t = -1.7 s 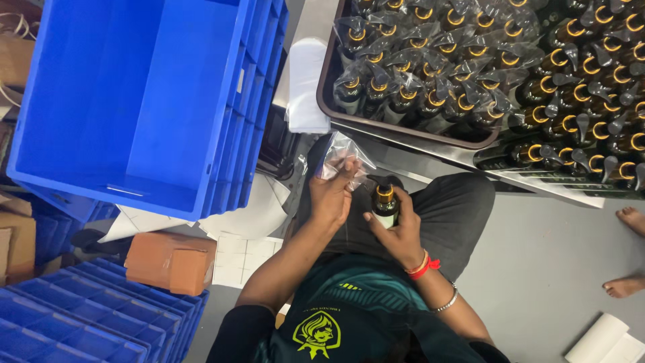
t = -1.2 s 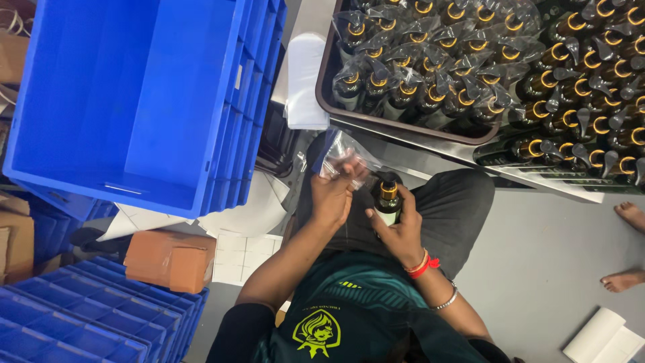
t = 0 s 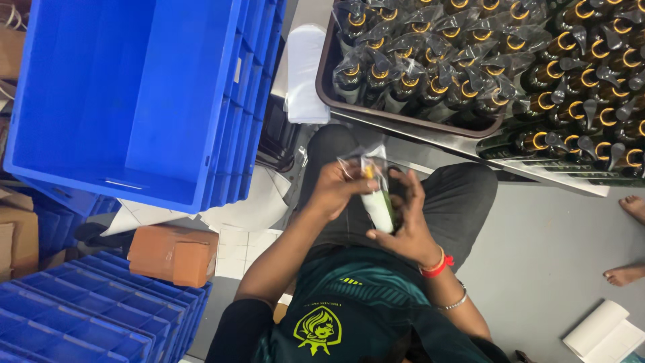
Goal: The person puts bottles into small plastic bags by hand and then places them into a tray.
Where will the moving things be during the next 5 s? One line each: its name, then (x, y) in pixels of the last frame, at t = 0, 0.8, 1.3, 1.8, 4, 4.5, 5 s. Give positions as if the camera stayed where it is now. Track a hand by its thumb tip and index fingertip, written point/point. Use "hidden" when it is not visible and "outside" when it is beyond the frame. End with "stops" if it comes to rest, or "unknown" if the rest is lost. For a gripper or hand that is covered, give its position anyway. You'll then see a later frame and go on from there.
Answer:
dark pump bottle with gold collar: (376, 200) (382, 185) (392, 217) (387, 218) hidden hidden hidden
small clear plastic bag: (367, 173) (378, 177) (399, 210) (397, 218) hidden hidden hidden
left hand: (372, 186)/(375, 168) (394, 230)/(396, 212) (376, 252)/(381, 228) (350, 239)/(375, 204) (356, 192)/(353, 187) (357, 193)/(355, 189) (292, 131)/(293, 137)
right hand: (368, 236)/(408, 172) (407, 221)/(410, 210) (426, 199)/(434, 180) (430, 223)/(431, 209) unknown

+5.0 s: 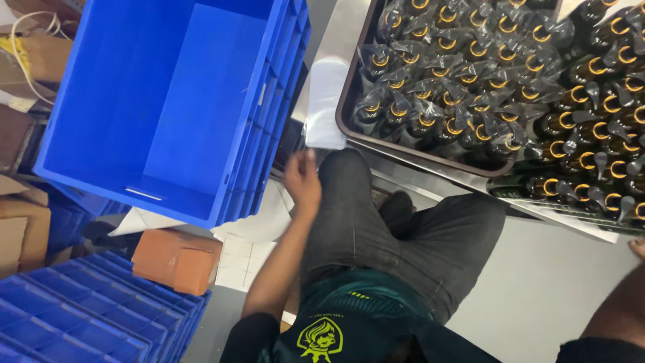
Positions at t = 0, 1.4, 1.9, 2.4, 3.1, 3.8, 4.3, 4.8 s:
dark pump bottle with gold collar: hidden (442, 270) (441, 270) (442, 270) (443, 272) (424, 254) stops
small clear plastic bag: hidden hidden (320, 111) (321, 113) (318, 101) (340, 171) (398, 211) (421, 226)
left hand: (311, 153)/(310, 158) (315, 122)/(298, 116) (311, 121)/(300, 116) (312, 119)/(303, 120) (315, 114)/(311, 110) (348, 182)/(343, 168) (389, 224)/(390, 211) (415, 249)/(422, 228)
right hand: (615, 146)/(611, 132) (441, 272)/(441, 264) (441, 270)/(441, 262) (440, 271)/(441, 262) (425, 277)/(440, 257) (409, 266)/(437, 230) (402, 267)/(446, 230) (406, 267)/(472, 227)

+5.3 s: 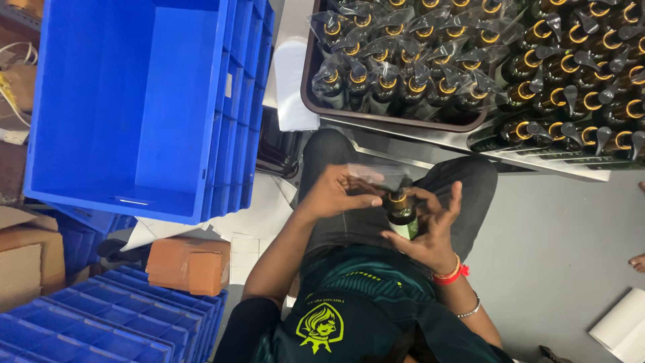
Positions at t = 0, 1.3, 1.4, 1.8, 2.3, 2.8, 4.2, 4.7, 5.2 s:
dark pump bottle with gold collar: (402, 215) (407, 205) (404, 205) (402, 191) (411, 210) (513, 68) hidden outside outside
small clear plastic bag: (381, 178) (411, 172) (405, 172) (403, 179) (420, 206) (524, 67) hidden outside outside
left hand: (377, 201)/(381, 178) (401, 230)/(405, 213) (401, 234)/(404, 217) (404, 243)/(397, 227) (383, 240)/(384, 206) (371, 196)/(360, 162) (341, 185)/(336, 176) (339, 184)/(334, 176) (268, 118)/(265, 124)
right hand: (386, 235)/(454, 184) (387, 238)/(425, 203) (389, 243)/(421, 210) (407, 231)/(415, 211) (459, 195)/(466, 179) (564, 103)/(562, 98) outside unknown

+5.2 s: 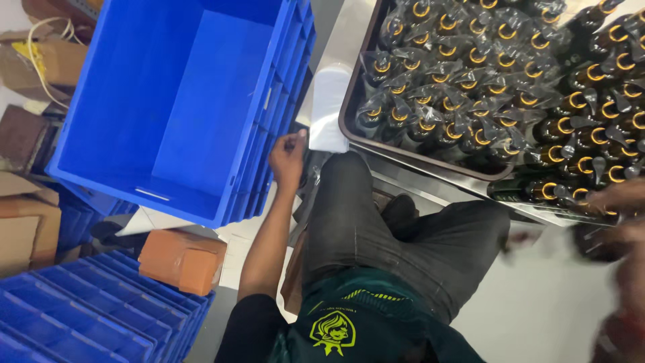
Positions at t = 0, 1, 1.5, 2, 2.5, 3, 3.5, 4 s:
dark pump bottle with gold collar: (599, 240) (445, 283) (443, 273) (431, 254) (423, 251) (420, 258) (422, 257) (428, 258)
small clear plastic bag: hidden (328, 121) (321, 109) (359, 179) (392, 208) (412, 221) (410, 236) (415, 226)
left hand: (301, 134)/(295, 139) (312, 130)/(308, 129) (317, 132)/(319, 125) (355, 189)/(351, 189) (383, 218)/(383, 209) (401, 243)/(403, 227) (412, 260)/(421, 231) (409, 255)/(416, 232)
right hand: (606, 234)/(609, 227) (435, 283)/(439, 275) (427, 284)/(436, 257) (411, 263)/(437, 236) (401, 261)/(435, 220) (400, 272)/(445, 218) (400, 272)/(472, 225) (399, 276)/(484, 247)

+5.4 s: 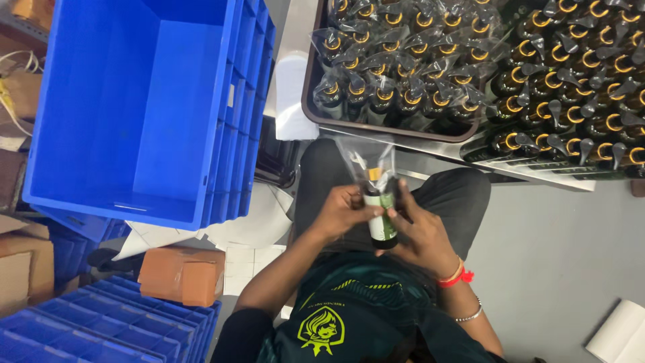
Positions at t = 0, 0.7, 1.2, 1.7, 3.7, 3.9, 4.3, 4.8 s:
small clear plastic bag: (370, 173) (371, 189) (367, 185) (386, 211) hidden hidden hidden hidden
left hand: (376, 209)/(380, 197) (373, 194)/(381, 183) (385, 207)/(385, 188) (370, 233)/(377, 200) (328, 196)/(323, 191) (327, 196)/(323, 191) (326, 196)/(321, 191) (283, 137)/(281, 141)
right hand: (379, 250)/(393, 199) (386, 245)/(398, 226) (388, 235)/(394, 225) (407, 204)/(411, 186) outside unknown

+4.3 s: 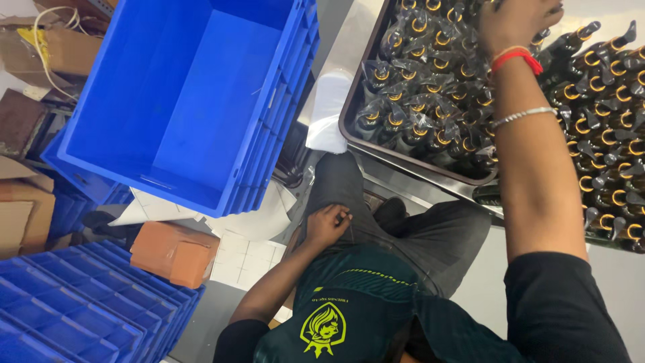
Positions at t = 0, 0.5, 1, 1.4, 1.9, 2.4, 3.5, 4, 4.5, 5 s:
dark pump bottle with gold collar: hidden (586, 113) (471, 273) (476, 278) (454, 264) (452, 235) (453, 233) (452, 232) (430, 226) (446, 233)
small clear plastic bag: hidden hidden (334, 124) (336, 123) (333, 114) (401, 177) (454, 206) (438, 205) (418, 176) (431, 190)
left hand: (350, 216)/(346, 210) (321, 152)/(317, 155) (328, 132)/(316, 133) (324, 125)/(314, 125) (319, 125)/(316, 121) (393, 182)/(387, 178) (451, 234)/(463, 207) (448, 249)/(458, 220) (431, 212)/(436, 199) (449, 255)/(452, 231)

